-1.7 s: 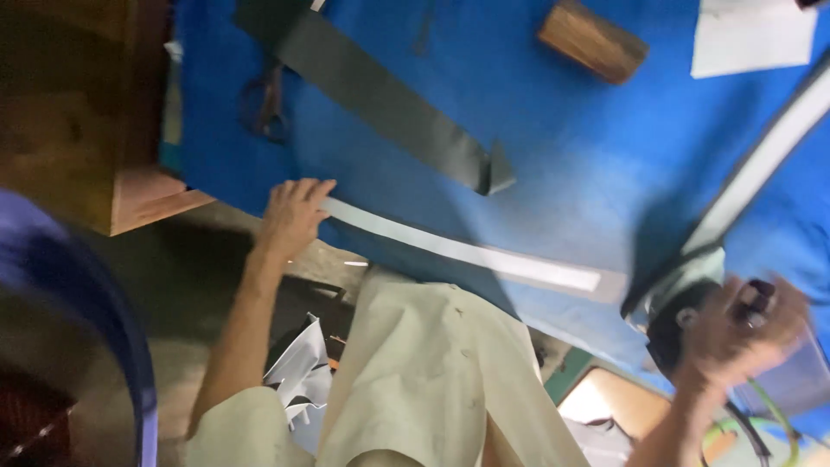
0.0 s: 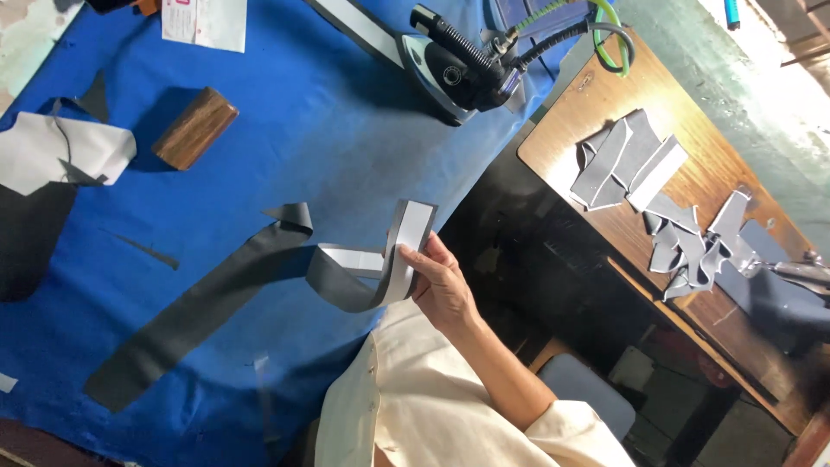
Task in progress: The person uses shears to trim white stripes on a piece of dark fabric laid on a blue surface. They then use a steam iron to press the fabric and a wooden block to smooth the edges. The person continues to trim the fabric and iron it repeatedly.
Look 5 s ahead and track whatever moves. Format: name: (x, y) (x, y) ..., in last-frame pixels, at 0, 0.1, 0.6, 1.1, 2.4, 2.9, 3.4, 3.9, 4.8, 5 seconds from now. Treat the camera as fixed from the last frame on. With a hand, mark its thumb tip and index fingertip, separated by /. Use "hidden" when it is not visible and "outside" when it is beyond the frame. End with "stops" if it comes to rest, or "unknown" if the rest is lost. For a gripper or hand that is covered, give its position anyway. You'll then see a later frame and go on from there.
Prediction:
dark fabric strip with white stripe: (357, 288) (357, 292) (362, 271) (357, 272) (360, 270) (431, 235) (602, 194) (570, 168) stops
plain dark fabric strip: (201, 309) (201, 309) (201, 309) (201, 309) (201, 309) (201, 309) (201, 309) (201, 309) (279, 240) (298, 224)
large metal shears: hidden (300, 414) (355, 317) (353, 316) (355, 314) (212, 321) (199, 349) (139, 427) (127, 439) (127, 439)
right hand: (405, 247)/(401, 224) (411, 239)/(404, 225) (433, 237)/(421, 212) (427, 244)/(415, 219) (420, 248)/(408, 225) (513, 189)/(498, 165) (683, 228)/(704, 230) (395, 223)/(401, 200) (375, 162)/(389, 156) (366, 113)/(361, 103)

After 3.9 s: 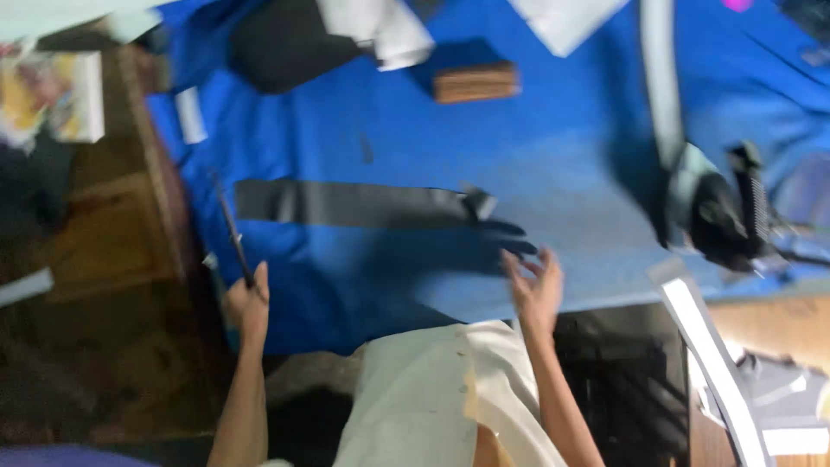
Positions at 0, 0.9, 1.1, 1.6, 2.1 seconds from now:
plain dark fabric strip: (361, 205) (443, 207) (468, 208) (509, 205) (528, 206)
left hand: (266, 267)/(268, 299) (343, 197)/(328, 203) (368, 245)/(364, 252) (430, 285)/(433, 273) (438, 239)/(444, 232)
right hand: (533, 271)/(553, 259) (561, 214)/(574, 219) (593, 174)/(598, 165) (564, 151)/(583, 140) (664, 304)/(656, 295)

